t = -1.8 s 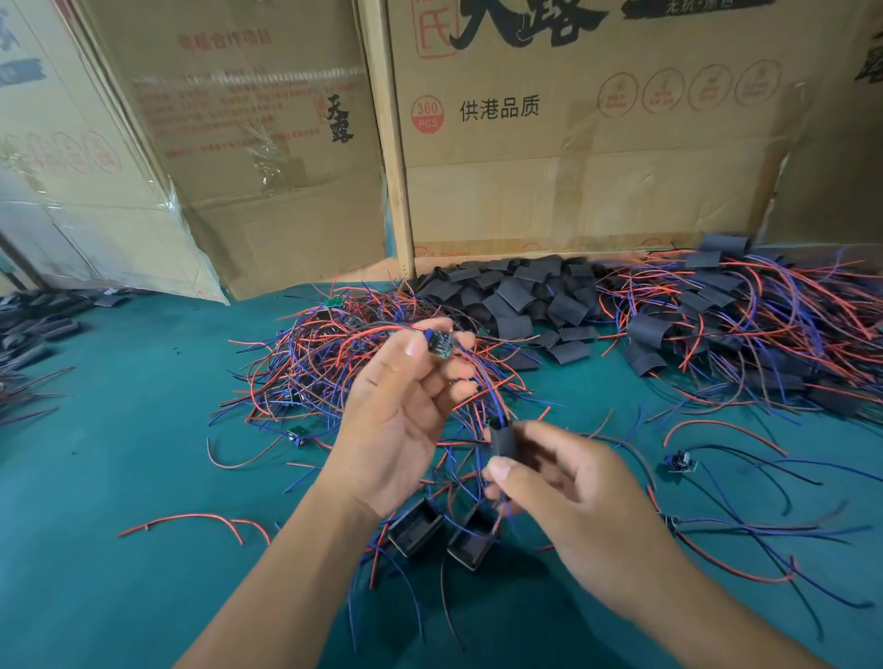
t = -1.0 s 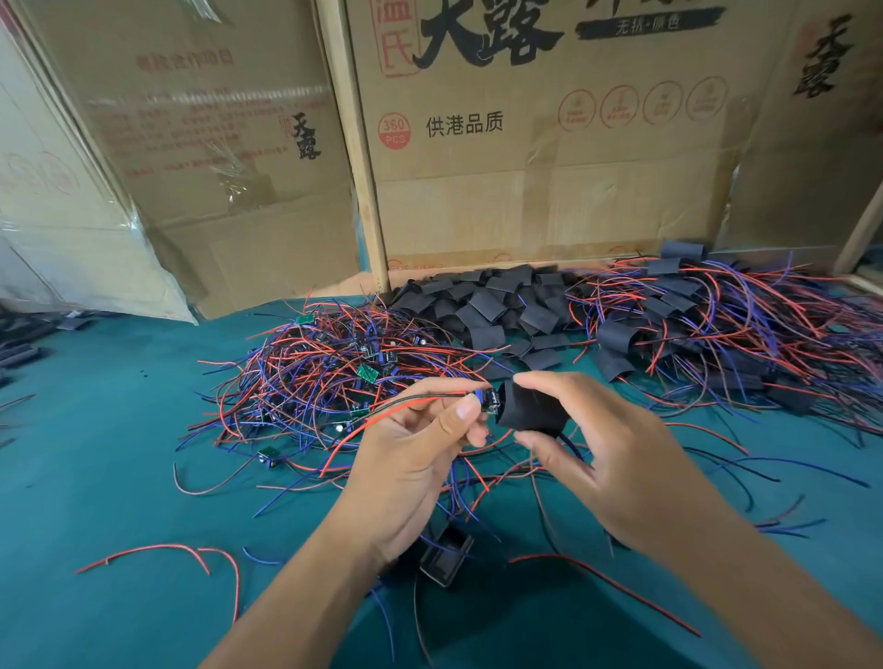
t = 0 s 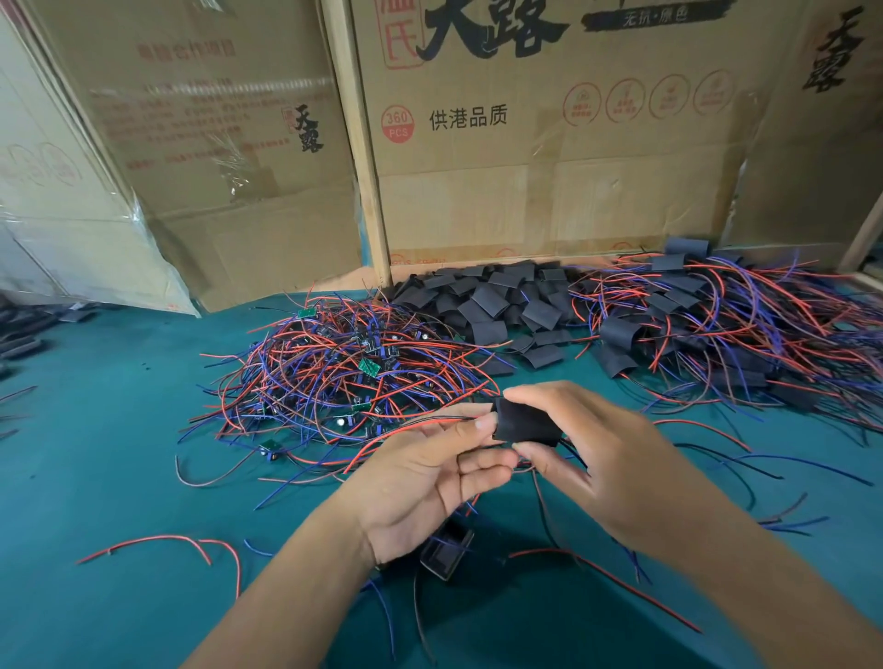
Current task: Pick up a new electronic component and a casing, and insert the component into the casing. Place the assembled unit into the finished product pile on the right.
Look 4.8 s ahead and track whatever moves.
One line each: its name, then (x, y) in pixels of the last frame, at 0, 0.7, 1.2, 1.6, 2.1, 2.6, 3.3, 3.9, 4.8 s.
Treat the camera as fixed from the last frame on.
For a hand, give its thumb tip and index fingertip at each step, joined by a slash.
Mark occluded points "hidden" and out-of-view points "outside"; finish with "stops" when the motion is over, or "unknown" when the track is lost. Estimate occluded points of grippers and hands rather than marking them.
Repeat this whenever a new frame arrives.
small circuit board with wires: (508, 419) (506, 434) (518, 416) (668, 206) hidden hidden hidden hidden hidden
black sleeve casing: (526, 422) (517, 436) (527, 416) (671, 204) hidden hidden hidden hidden hidden
small circuit board with wires: hidden hidden hidden hidden hidden hidden (423, 363) (426, 380) (378, 356)
left hand: (501, 423)/(507, 415) (494, 442)/(501, 425) (488, 421)/(510, 415) (444, 391)/(465, 388) (484, 493)/(476, 489) (492, 486)/(465, 498) (421, 357)/(442, 400) (416, 370)/(432, 395) (368, 347)/(408, 353)
right hand: (522, 446)/(509, 398) (523, 455)/(497, 411) (527, 425)/(527, 411) (699, 228)/(699, 211) (390, 389)/(396, 394) (373, 439)/(370, 425) (427, 374)/(409, 348) (524, 323)/(515, 326) (555, 322)/(544, 309)

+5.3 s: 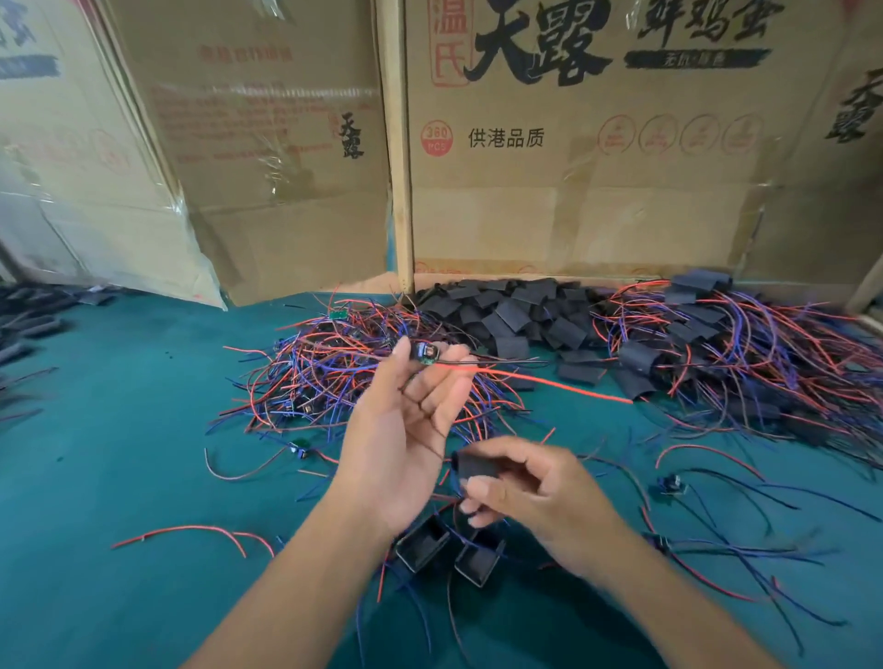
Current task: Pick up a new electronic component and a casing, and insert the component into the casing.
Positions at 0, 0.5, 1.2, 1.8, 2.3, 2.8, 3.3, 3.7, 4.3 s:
small circuit board with wires: (425, 350) (384, 347) (384, 352) (385, 352) (384, 353) (374, 352) (378, 351) (385, 353) (448, 380)
black sleeve casing: (476, 469) (563, 422) (574, 413) (566, 427) (556, 432) (553, 432) (564, 420) (573, 415) (550, 418)
left hand: (409, 341)/(441, 356) (371, 333)/(394, 355) (370, 336)/(381, 361) (369, 337)/(373, 362) (369, 338)/(375, 361) (361, 338)/(365, 363) (364, 338)/(371, 362) (369, 337)/(380, 362) (437, 364)/(454, 384)
right hand: (468, 485)/(464, 459) (556, 440)/(546, 401) (566, 431)/(554, 393) (563, 443)/(548, 402) (553, 447)/(544, 400) (545, 453)/(536, 417) (548, 441)/(565, 406) (558, 435)/(582, 396) (540, 431)/(552, 400)

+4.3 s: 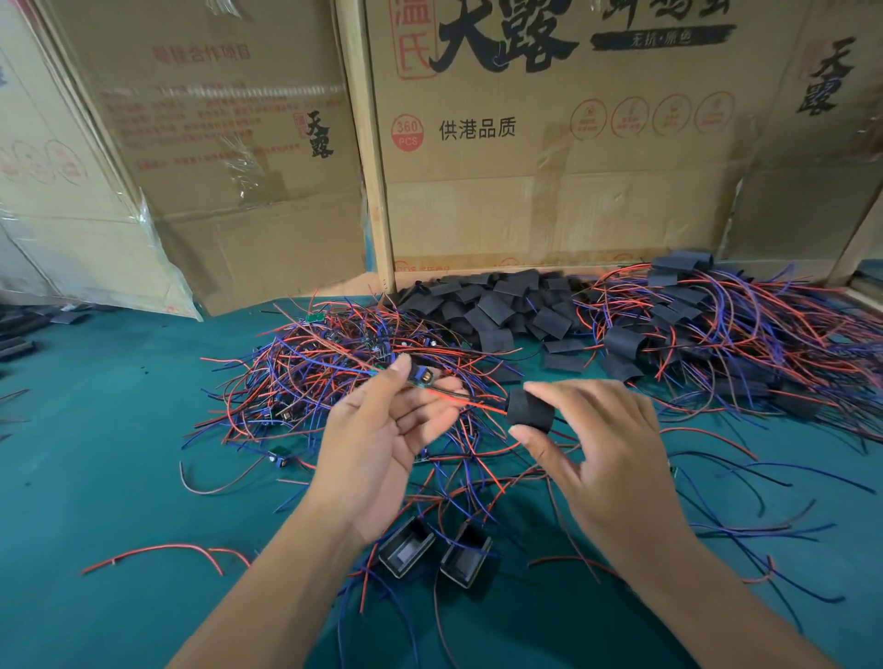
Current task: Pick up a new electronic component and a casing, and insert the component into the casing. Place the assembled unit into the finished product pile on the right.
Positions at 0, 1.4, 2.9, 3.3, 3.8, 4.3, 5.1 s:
small circuit board with wires: (422, 375) (498, 426) hidden hidden hidden hidden hidden
black sleeve casing: (530, 408) (516, 424) hidden hidden hidden hidden hidden
small circuit board with wires: (414, 453) (414, 453) (414, 453) (427, 407) (444, 343) (425, 377) (393, 380)
left hand: (408, 359)/(430, 379) (500, 432)/(497, 440) (380, 409)/(369, 423) (340, 422)/(340, 429) (457, 400)/(438, 436) (442, 379)/(451, 371) (392, 367)/(402, 372)
right hand: (520, 422)/(532, 389) (509, 433)/(517, 403) (611, 296)/(621, 286) (403, 460)/(419, 445) (444, 360)/(447, 341) (454, 398)/(430, 330) (576, 328)/(575, 333)

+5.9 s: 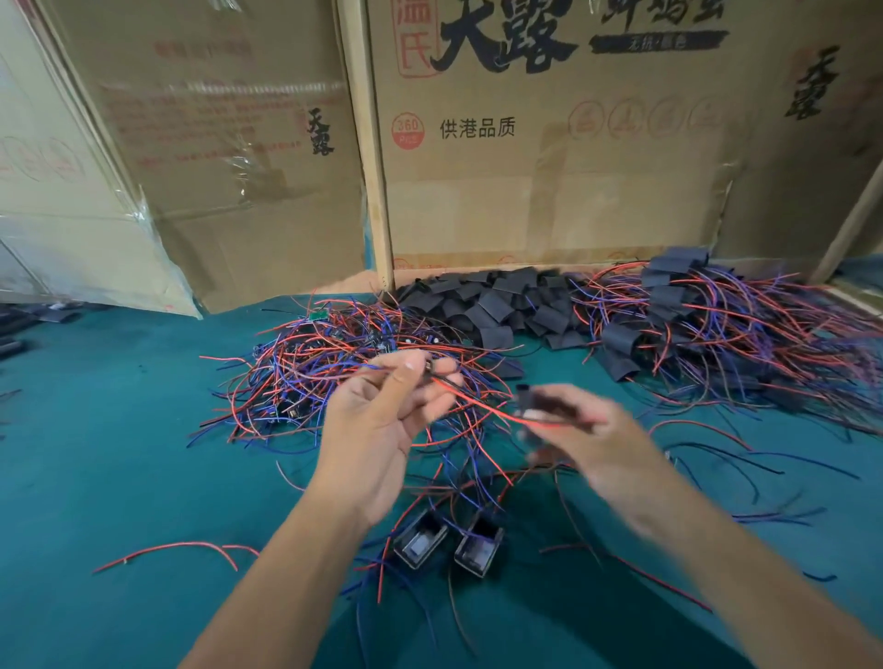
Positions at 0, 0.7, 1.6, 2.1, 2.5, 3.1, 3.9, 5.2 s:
small circuit board with wires: (425, 370) (398, 353) (495, 404) (502, 419) (505, 423) (501, 436) (610, 296) hidden
black sleeve casing: (538, 404) (590, 402) (541, 415) (528, 427) (530, 428) (514, 437) (617, 298) hidden
left hand: (416, 357)/(428, 360) (386, 342)/(388, 348) (478, 391)/(469, 401) (499, 406)/(497, 419) (497, 422)/(496, 431) (504, 447)/(487, 448) (479, 404)/(475, 419) (451, 403)/(415, 445)
right hand: (524, 421)/(519, 401) (588, 424)/(575, 383) (541, 433)/(540, 392) (530, 441)/(522, 403) (529, 448)/(523, 405) (520, 454)/(515, 422) (617, 302)/(617, 285) (511, 375)/(501, 340)

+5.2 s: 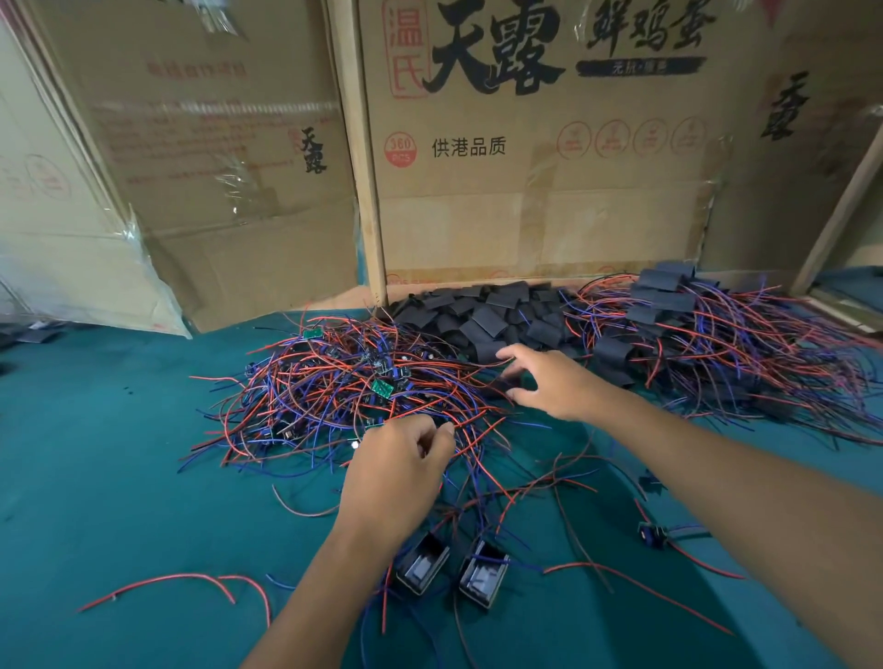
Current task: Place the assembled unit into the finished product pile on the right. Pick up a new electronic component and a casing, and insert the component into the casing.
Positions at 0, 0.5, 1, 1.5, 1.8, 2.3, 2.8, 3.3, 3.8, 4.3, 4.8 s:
small circuit board with wires: hidden hidden hidden (383, 472) (383, 467) (374, 374) (414, 399) (469, 417) (499, 432) (484, 458) (443, 525)
black sleeve casing: (505, 388) (533, 374) (541, 415) (557, 404) (570, 396) (564, 426) (589, 438) (506, 479) (513, 475) (499, 511) (465, 586)
left hand: (451, 421)/(416, 466) (444, 421)/(412, 465) (453, 426)/(425, 469) (369, 407)/(360, 432) (400, 461)/(395, 449) (364, 360)/(382, 365) (404, 380)/(432, 369) (454, 401)/(478, 399) (487, 416)/(517, 417) (481, 414)/(496, 423) (446, 395)/(458, 402)
right hand: (508, 390)/(497, 355) (561, 365)/(545, 357) (561, 392)/(568, 389) (552, 393)/(556, 403) (582, 371)/(569, 398) (572, 418)/(558, 422) (574, 444)/(569, 404) (506, 498)/(479, 458) (513, 492)/(489, 451) (497, 528)/(475, 483) (450, 604)/(428, 556)

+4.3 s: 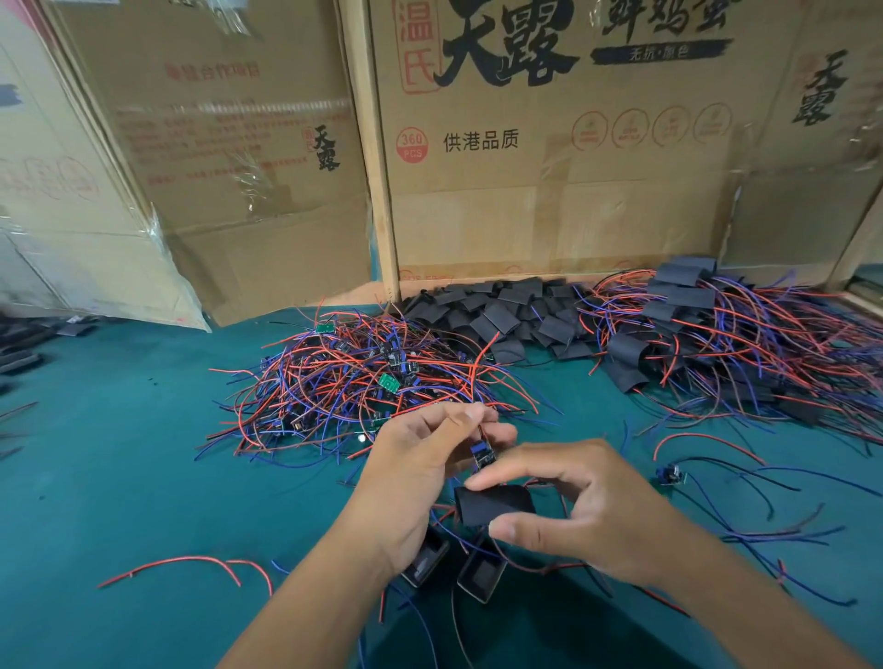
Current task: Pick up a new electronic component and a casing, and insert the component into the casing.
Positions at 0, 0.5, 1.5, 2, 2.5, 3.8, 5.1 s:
small circuit board with wires: (481, 452) (439, 519) (440, 531) (438, 533) hidden (489, 477) (508, 462)
black sleeve casing: (494, 506) (459, 580) (555, 397) (550, 406) (518, 456) (581, 471) (542, 464)
left hand: (479, 409)/(496, 418) (445, 390)/(458, 397) (466, 395)/(475, 422) (488, 414)/(497, 435) (485, 415)/(489, 383) (494, 488)/(500, 477) (503, 468)/(509, 451)
right hand: (490, 522)/(470, 477) (440, 596)/(422, 548) (546, 417)/(552, 372) (545, 424)/(546, 373) (504, 475)/(495, 437) (570, 485)/(561, 445) (534, 482)/(523, 449)

